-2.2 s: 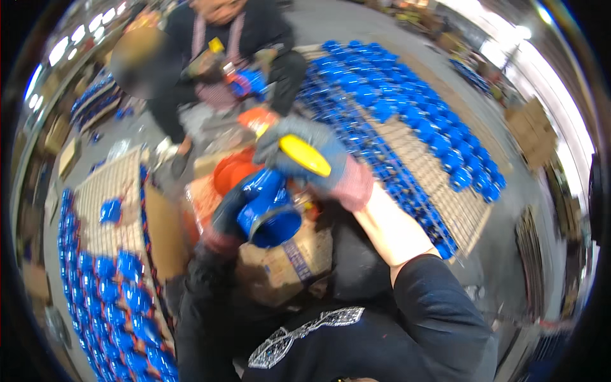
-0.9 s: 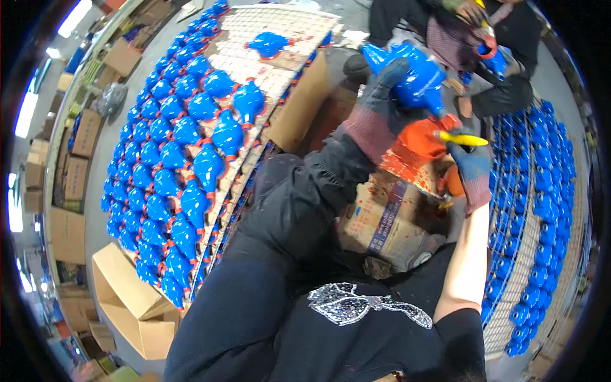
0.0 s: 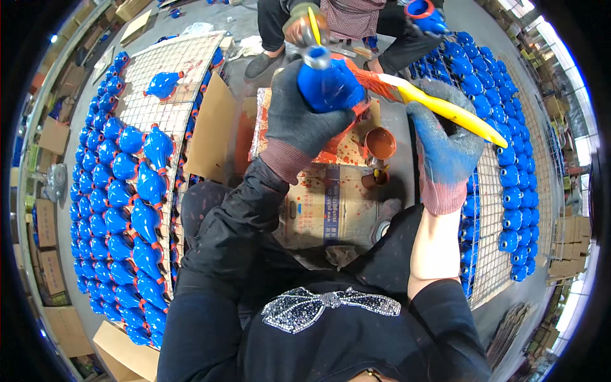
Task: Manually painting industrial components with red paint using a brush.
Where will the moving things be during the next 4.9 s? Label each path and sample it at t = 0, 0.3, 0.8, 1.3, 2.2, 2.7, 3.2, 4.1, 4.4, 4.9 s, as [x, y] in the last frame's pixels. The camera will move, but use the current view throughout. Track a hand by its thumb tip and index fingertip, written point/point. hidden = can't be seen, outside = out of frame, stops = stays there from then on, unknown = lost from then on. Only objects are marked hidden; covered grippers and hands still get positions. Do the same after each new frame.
yellow-handled paintbrush: [425, 100] [411, 103] [397, 93] [404, 89] [392, 95] [391, 87] [406, 82] [396, 95] [382, 100] [395, 103]
blue valve housing: [329, 84] [314, 94] [302, 101] [327, 111] [322, 137] [302, 88] [319, 127] [323, 135] [314, 131] [320, 120]
left hand: [345, 109]/[323, 69] [286, 76]/[317, 73] [259, 81]/[315, 76] [324, 133]/[310, 91] [281, 98]/[324, 98] [252, 78]/[298, 68] [323, 116]/[327, 101] [295, 99]/[331, 97] [267, 99]/[320, 91] [279, 91]/[328, 88]
right hand: [409, 105]/[423, 87] [406, 114]/[421, 94] [405, 105]/[406, 86] [392, 96]/[398, 79] [399, 109]/[404, 92] [390, 96]/[392, 78] [399, 86]/[404, 71] [407, 111]/[409, 91] [382, 108]/[386, 89] [392, 117]/[407, 100]

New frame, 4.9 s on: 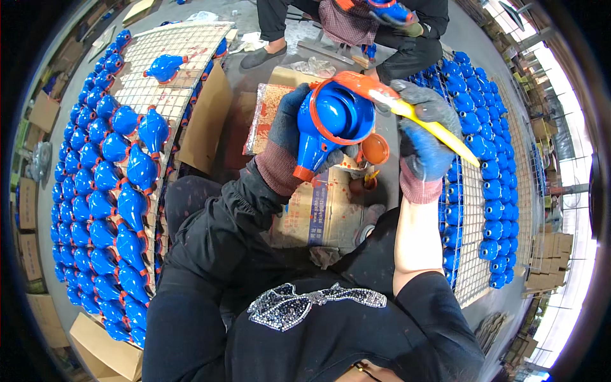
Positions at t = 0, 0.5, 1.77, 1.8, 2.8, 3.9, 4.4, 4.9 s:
yellow-handled paintbrush: [409, 112] [391, 150] [392, 110] [387, 112] [353, 145] [359, 167] [353, 160] [360, 136]
blue valve housing: [332, 119] [306, 91] [310, 93] [309, 93] [327, 98] [263, 69] [187, 74] [128, 81]
left hand: [299, 86]/[343, 91] [268, 67]/[304, 59] [277, 65]/[311, 63] [277, 65]/[310, 62] [287, 69]/[323, 65] [238, 50]/[268, 41] [190, 77]/[194, 59] [134, 85]/[115, 79]
right hand: [404, 124]/[420, 110] [379, 160]/[394, 147] [387, 113]/[382, 103] [379, 113]/[375, 103] [328, 136]/[328, 129] [353, 189]/[346, 184] [352, 183]/[339, 175] [344, 164]/[346, 157]

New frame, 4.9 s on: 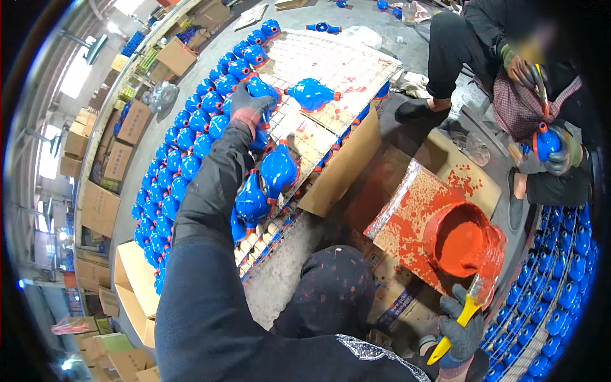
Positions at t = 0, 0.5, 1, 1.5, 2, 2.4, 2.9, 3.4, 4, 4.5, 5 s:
yellow-handled paintbrush: [470, 308] [476, 281] [477, 271] [476, 266] [473, 272] [480, 329] outside hidden hidden [555, 324] [503, 266]
blue valve housing: [261, 94] [251, 84] stops
blue valve housing: [311, 95] [311, 95] [315, 89] [273, 69] [257, 65] [261, 76] stops
blue valve housing: outside outside outside outside outside outside outside outside outside [489, 338] [481, 269]
left hand: [269, 99]/[248, 82] [259, 84]/[240, 81] [318, 97]/[314, 78] [275, 80]/[286, 64] [273, 75]/[283, 63] [377, 190]/[394, 181] [463, 378]/[484, 379] [467, 323]/[483, 320] [469, 338]/[484, 328] [511, 280]/[521, 308] [454, 197]/[534, 201]
right hand: [436, 327]/[443, 320] [441, 299]/[452, 292] [438, 295]/[455, 283] [450, 285]/[457, 275] [450, 290]/[454, 284] [457, 338]/[472, 314] outside outside unknown

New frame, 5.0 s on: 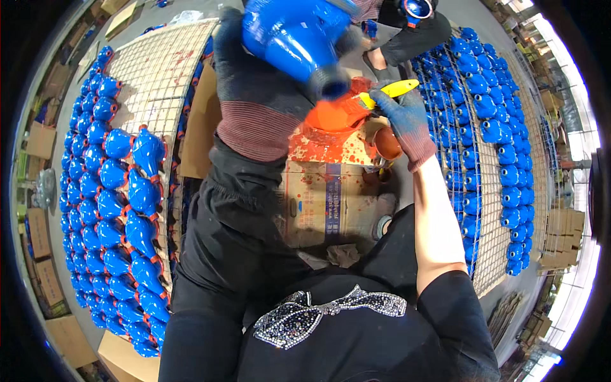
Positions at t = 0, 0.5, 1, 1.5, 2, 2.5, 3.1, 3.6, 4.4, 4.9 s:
yellow-handled paintbrush: [380, 95] [347, 116] [446, 96] [479, 121] [466, 125] [448, 110] [443, 110] [454, 109] [452, 94] [449, 102]
blue valve housing: [294, 38] [268, 32] [380, 71] [432, 121] [407, 95] [390, 106] [391, 128] [400, 142] [412, 84] [396, 132]
left hand: [225, 10]/outside [204, 20]/[265, 2] [367, 98]/[323, 44] [383, 139]/[403, 90] [367, 74]/[367, 68] [303, 63]/[370, 72] [366, 134]/[360, 88] [381, 111]/[373, 93] [345, 72]/[365, 51] [369, 146]/[376, 100]
right hand: [374, 97]/[374, 92] [338, 123]/[335, 116] [433, 104]/[447, 87] [466, 122]/[482, 107] [457, 138]/[481, 128] [453, 128]/[464, 115] [434, 113]/[444, 97] [457, 124]/[467, 106] [457, 110]/[461, 97] [441, 104]/[448, 90]

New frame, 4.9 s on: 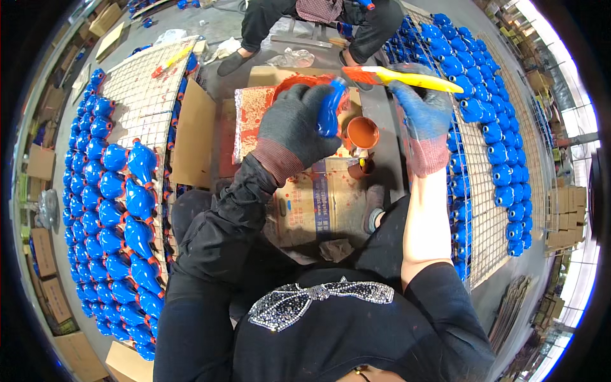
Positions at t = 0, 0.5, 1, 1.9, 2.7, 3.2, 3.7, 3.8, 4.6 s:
yellow-handled paintbrush: [401, 78] [405, 88] [385, 87] [421, 77] [391, 116] [396, 111] [364, 131] [360, 122] [343, 111]
blue valve housing: [327, 108] [327, 107] [301, 99] [303, 77] [295, 77] [275, 65] [236, 48] [231, 44] [120, 133]
left hand: [328, 133]/[329, 89] [340, 133]/[330, 84] [296, 102]/[328, 79] [316, 93]/[286, 40] [295, 77]/[281, 52] [250, 59]/[280, 45] [212, 46]/[241, 38] [210, 44]/[234, 35] [128, 123]/[110, 125]
right hand: [392, 82]/[398, 67] [397, 94]/[405, 77] [391, 102]/[399, 87] [431, 86]/[433, 68] [376, 120]/[384, 103] [387, 117]/[399, 109] [357, 128]/[357, 115] [357, 128]/[358, 117] [353, 124]/[351, 114]

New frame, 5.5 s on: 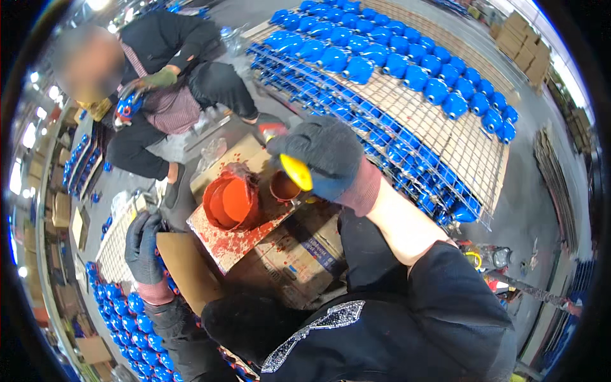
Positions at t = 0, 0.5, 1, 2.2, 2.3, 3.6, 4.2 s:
yellow-handled paintbrush: [288, 160] [357, 67] [353, 61] [221, 200] [224, 199] [233, 148] [222, 166]
blue valve housing: [359, 69] [354, 73] [351, 87] [147, 218] [148, 217] [222, 179] [197, 199]
left hand: [153, 232]/[150, 217] [245, 193]/[246, 177] [233, 196]/[233, 186] [111, 255]/[118, 219] [110, 254]/[118, 218] [229, 206]/[187, 188] [153, 230]/[172, 195]
right hand: [294, 169]/[279, 152] [356, 82]/[346, 74] [345, 74]/[338, 64] [223, 208]/[220, 201] [226, 208]/[223, 201] [229, 162]/[226, 136] [239, 173]/[233, 153]

